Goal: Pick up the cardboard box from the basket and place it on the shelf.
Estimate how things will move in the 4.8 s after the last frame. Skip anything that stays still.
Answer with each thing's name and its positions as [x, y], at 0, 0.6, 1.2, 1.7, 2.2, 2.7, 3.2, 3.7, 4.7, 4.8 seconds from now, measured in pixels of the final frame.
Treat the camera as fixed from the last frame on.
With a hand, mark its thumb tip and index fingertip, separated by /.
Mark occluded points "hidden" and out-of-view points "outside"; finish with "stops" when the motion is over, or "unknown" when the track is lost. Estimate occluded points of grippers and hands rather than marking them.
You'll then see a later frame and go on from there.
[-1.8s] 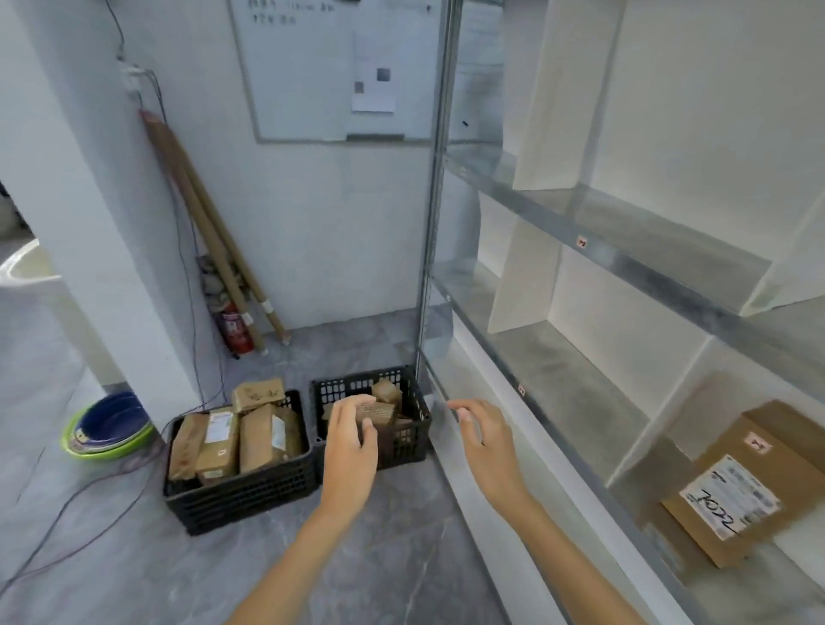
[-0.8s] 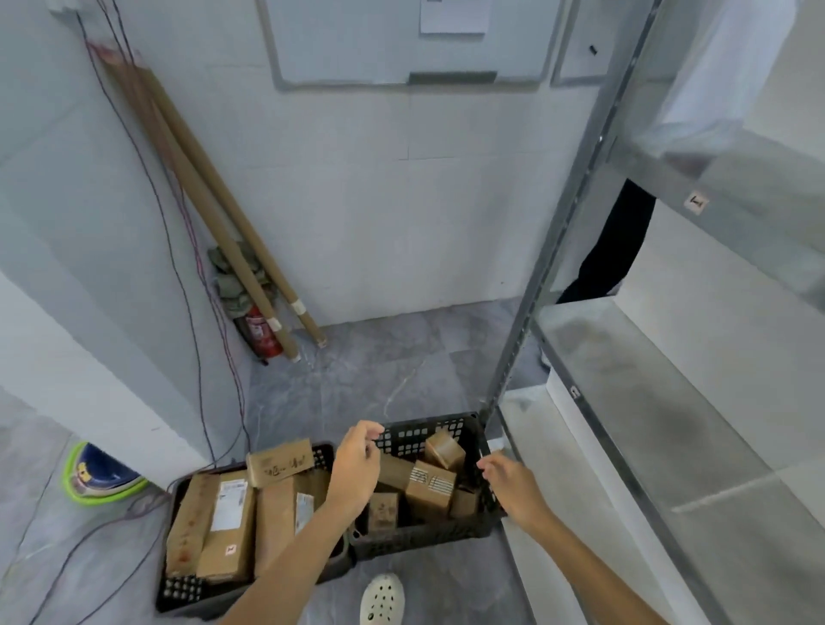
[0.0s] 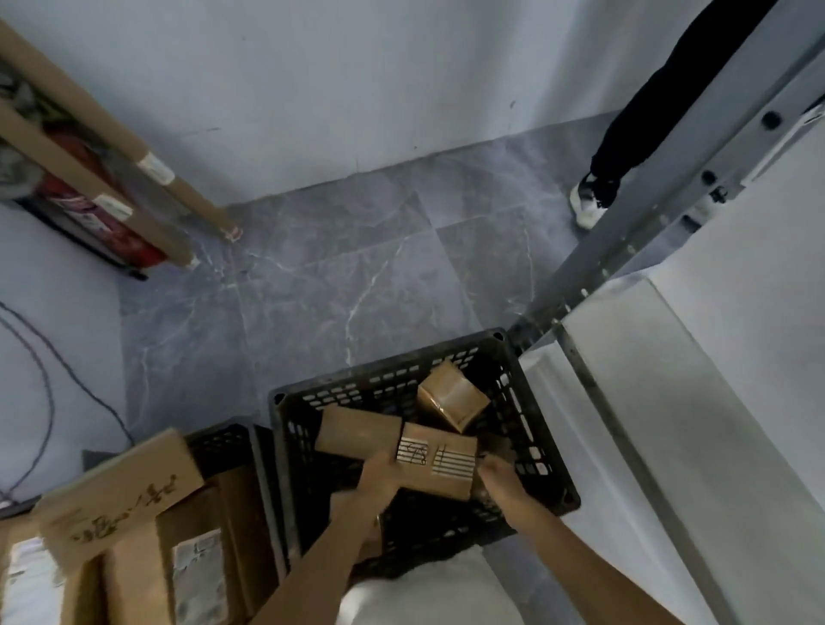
left hand: [399, 466]/[407, 463] [381, 480]/[385, 475] unknown
right hand: [477, 466]/[472, 471] [506, 443]/[480, 466] unknown

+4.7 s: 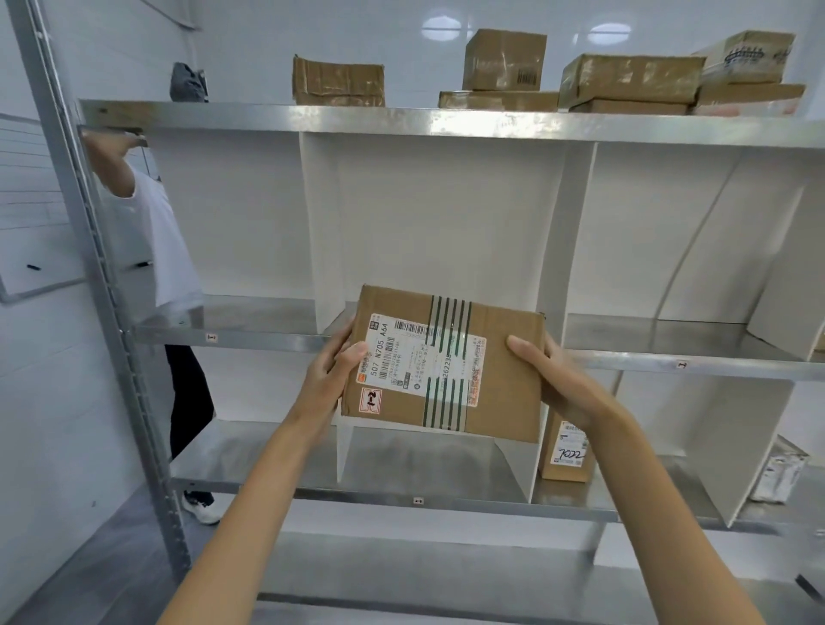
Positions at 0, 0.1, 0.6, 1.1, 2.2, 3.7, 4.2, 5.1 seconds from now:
cardboard box with green striped tape: [445, 363] [442, 360] [430, 360] [455, 334] [396, 278] [373, 289] stops
left hand: [368, 345]/[368, 320] [357, 333]/[359, 321] [428, 389]/[392, 346] [437, 357]/[413, 322] [383, 294]/[373, 274] [165, 505]/[153, 485] outside outside
right hand: [503, 339]/[502, 326] [499, 341]/[504, 327] [470, 408]/[486, 395] [471, 393]/[492, 343] [413, 321]/[421, 278] [270, 469]/[264, 450] [169, 591]/[161, 593] outside

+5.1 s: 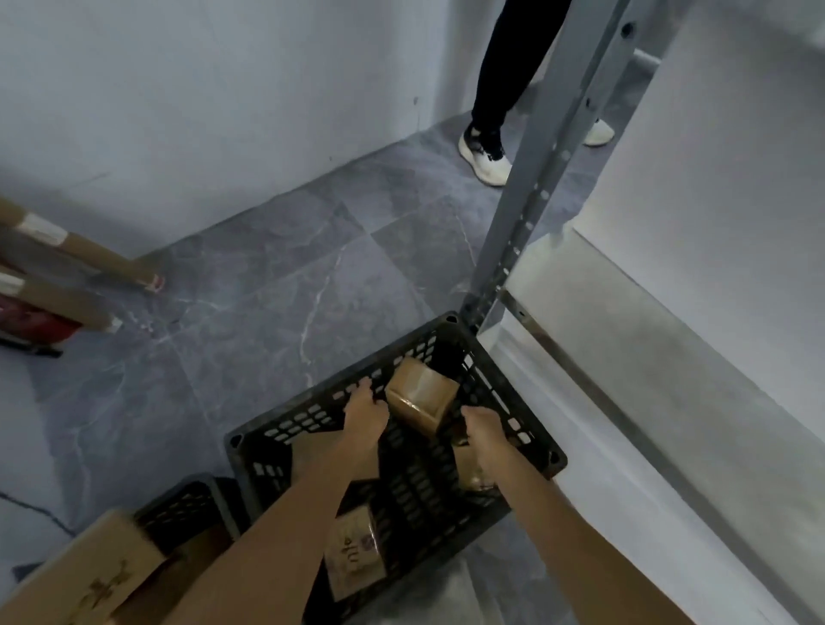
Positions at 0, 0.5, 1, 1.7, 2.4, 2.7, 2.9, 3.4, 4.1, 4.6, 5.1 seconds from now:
long cardboard box with yellow-edged label: [420, 394] [417, 418] [417, 174] hidden hidden hidden hidden hidden hidden hidden hidden
left hand: [380, 399]/[372, 379] [378, 387]/[382, 406] [181, 25]/[222, 73] unknown
right hand: [459, 410]/[456, 419] [446, 394]/[452, 413] [602, 22]/[624, 122] unknown

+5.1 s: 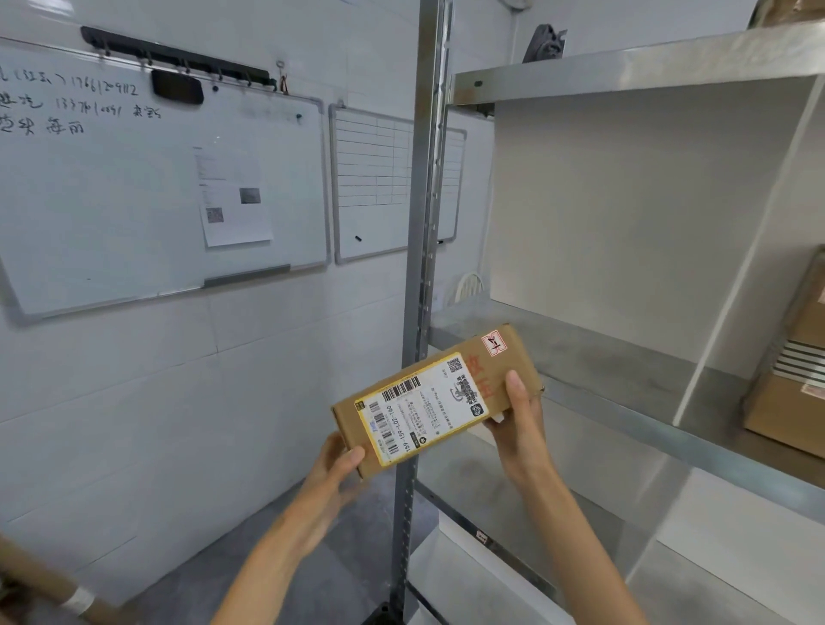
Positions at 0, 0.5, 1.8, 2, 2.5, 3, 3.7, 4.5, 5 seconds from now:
long cardboard box with yellow-edged label: [436, 401] [455, 473] [487, 451] [486, 455] [481, 453] [487, 438] stops
left hand: [367, 453]/[366, 424] [441, 481]/[430, 422] [473, 460]/[474, 434] [465, 453]/[469, 429] [462, 448]/[470, 427] [448, 461]/[442, 446] outside outside outside
right hand: [500, 373]/[492, 360] [477, 393]/[480, 346] [483, 455]/[521, 416] [478, 447]/[516, 418] [482, 445]/[495, 411] [506, 474]/[518, 439] outside outside outside

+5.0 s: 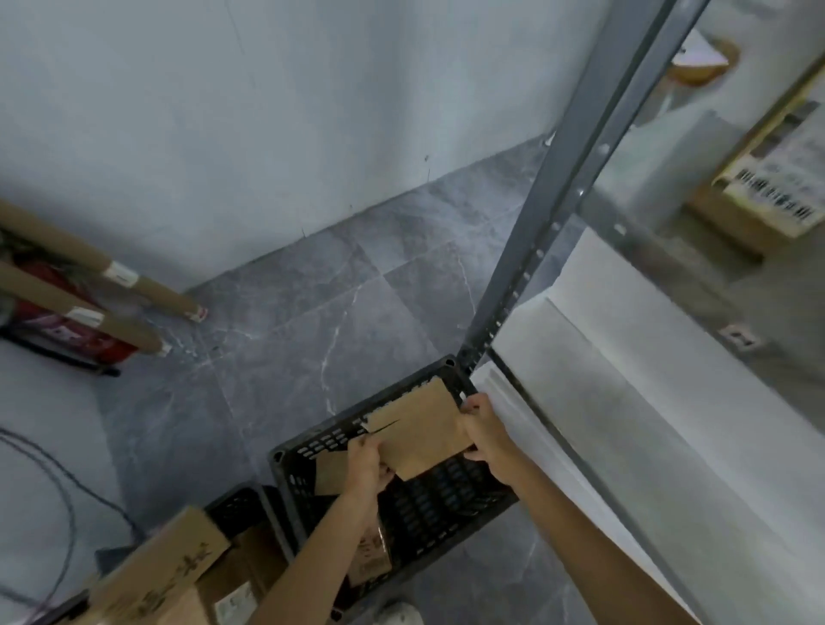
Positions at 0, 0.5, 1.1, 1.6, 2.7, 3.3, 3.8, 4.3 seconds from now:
small cardboard box with blue and white label: [419, 428] [579, 258] hidden hidden hidden hidden hidden hidden
left hand: [384, 438]/[385, 435] [389, 61]/[375, 116] unknown
right hand: [458, 421]/[456, 410] outside/[782, 255] unknown

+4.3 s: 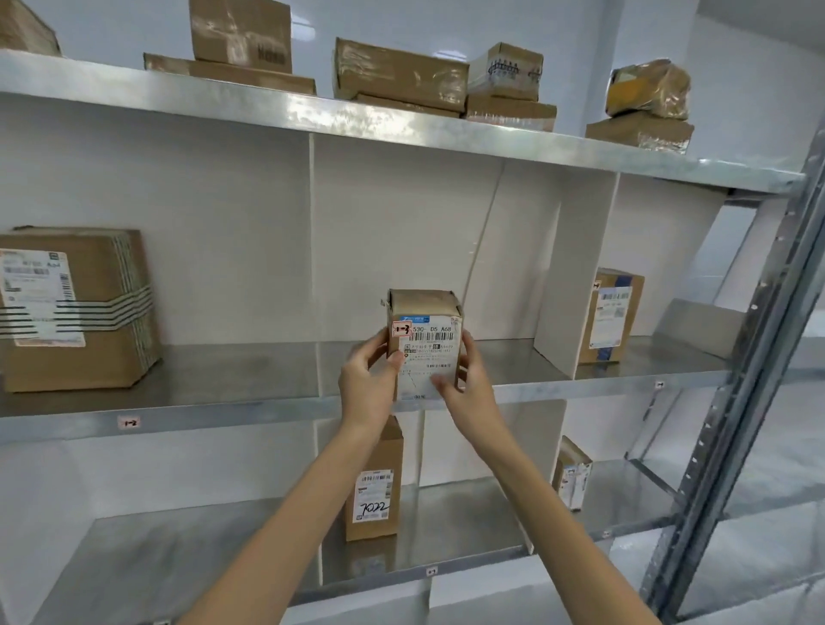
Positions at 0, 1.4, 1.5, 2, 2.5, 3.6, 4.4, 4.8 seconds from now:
small cardboard box with blue and white label: [425, 343] [371, 324] [373, 323] [382, 325] [382, 325] hidden hidden hidden
left hand: [397, 352]/[389, 327] [352, 325]/[352, 317] [358, 323]/[352, 315] [378, 326]/[363, 300] [170, 412]/[152, 381] outside outside unknown
right hand: [435, 376]/[455, 329] [384, 342]/[401, 311] [386, 341]/[405, 306] [401, 322]/[397, 298] [246, 398]/[249, 339] outside outside outside

